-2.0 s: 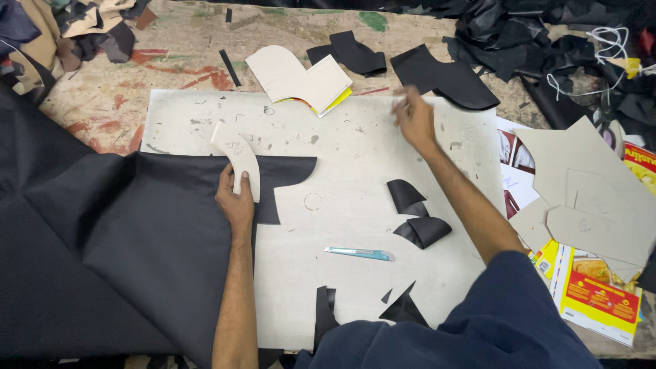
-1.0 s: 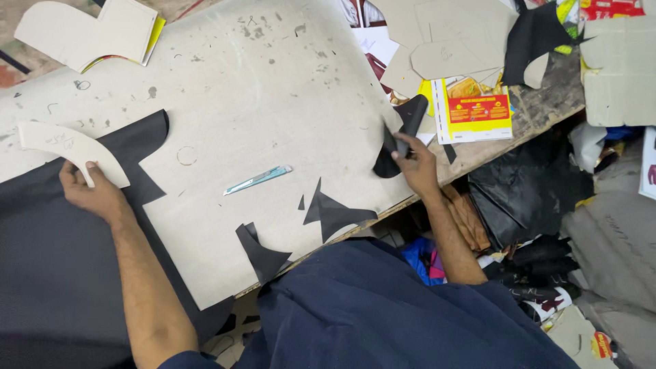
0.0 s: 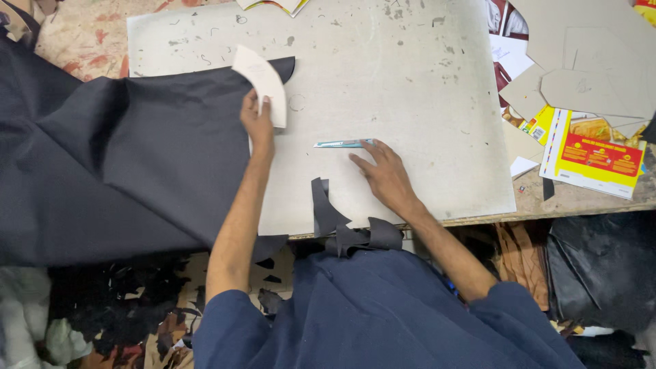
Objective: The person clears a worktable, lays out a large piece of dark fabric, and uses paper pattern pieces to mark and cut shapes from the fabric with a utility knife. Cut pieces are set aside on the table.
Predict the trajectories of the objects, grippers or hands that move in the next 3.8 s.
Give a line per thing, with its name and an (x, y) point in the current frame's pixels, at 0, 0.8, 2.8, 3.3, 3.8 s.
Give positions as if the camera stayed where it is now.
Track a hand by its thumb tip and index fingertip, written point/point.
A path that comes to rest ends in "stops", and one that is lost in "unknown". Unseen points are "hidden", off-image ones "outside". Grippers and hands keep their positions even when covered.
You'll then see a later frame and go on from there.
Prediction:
curved cardboard pattern piece: (264, 82) (426, 131) (616, 274) (591, 278) (591, 278)
teal utility knife: (345, 144) (460, 129) stops
left hand: (266, 91)/(259, 79) (404, 147)/(402, 110) unknown
right hand: (365, 172)/(354, 157) (423, 157)/(441, 133) (602, 267)/(627, 280) (420, 292)/(434, 290) (416, 279)/(423, 266)

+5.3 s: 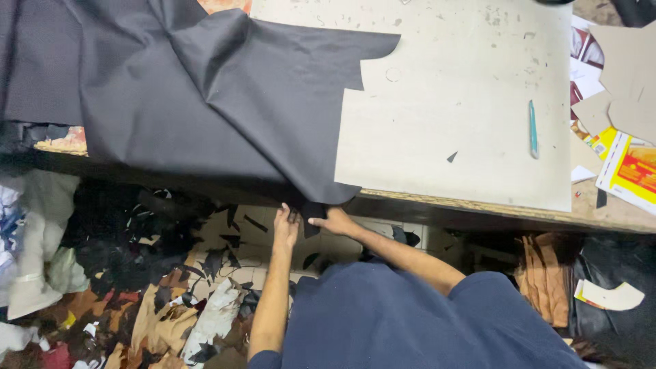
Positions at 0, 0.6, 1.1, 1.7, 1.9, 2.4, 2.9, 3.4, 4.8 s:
large dark fabric sheet: (195, 97) (199, 112) (242, 93) (216, 89) (228, 64) (284, 59) (300, 88) (234, 73) (313, 89)
left hand: (286, 188)/(288, 187) (256, 201)/(258, 183) (189, 121)/(200, 107) (116, 123)/(120, 138) (73, 96)/(76, 101) (194, 117)/(212, 138) (214, 184)/(209, 185) (173, 189)/(140, 167) (58, 138)/(52, 122)
right hand: (297, 218)/(309, 193) (287, 167)/(280, 165) (441, 102)/(429, 107) (449, 73)/(443, 84) (456, 59)/(452, 68) (463, 69)/(463, 71) (474, 69)/(481, 59) (151, 30)/(165, 21) outside

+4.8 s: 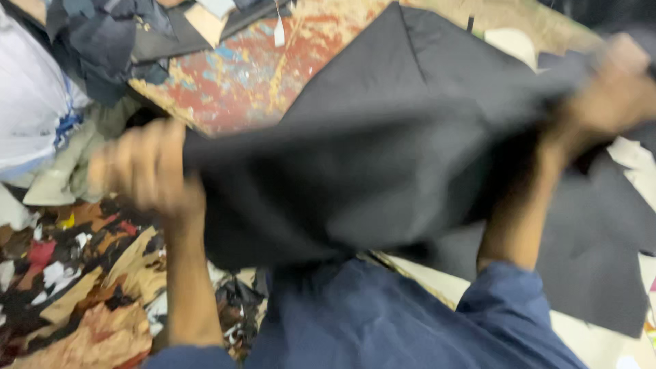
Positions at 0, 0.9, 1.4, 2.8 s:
large dark fabric sheet: (410, 174) (397, 146) (318, 96) (206, 20)
left hand: (175, 136)/(178, 120) (247, 192)/(249, 181) outside outside
right hand: (616, 84)/(645, 71) (435, 112)/(453, 100) outside outside

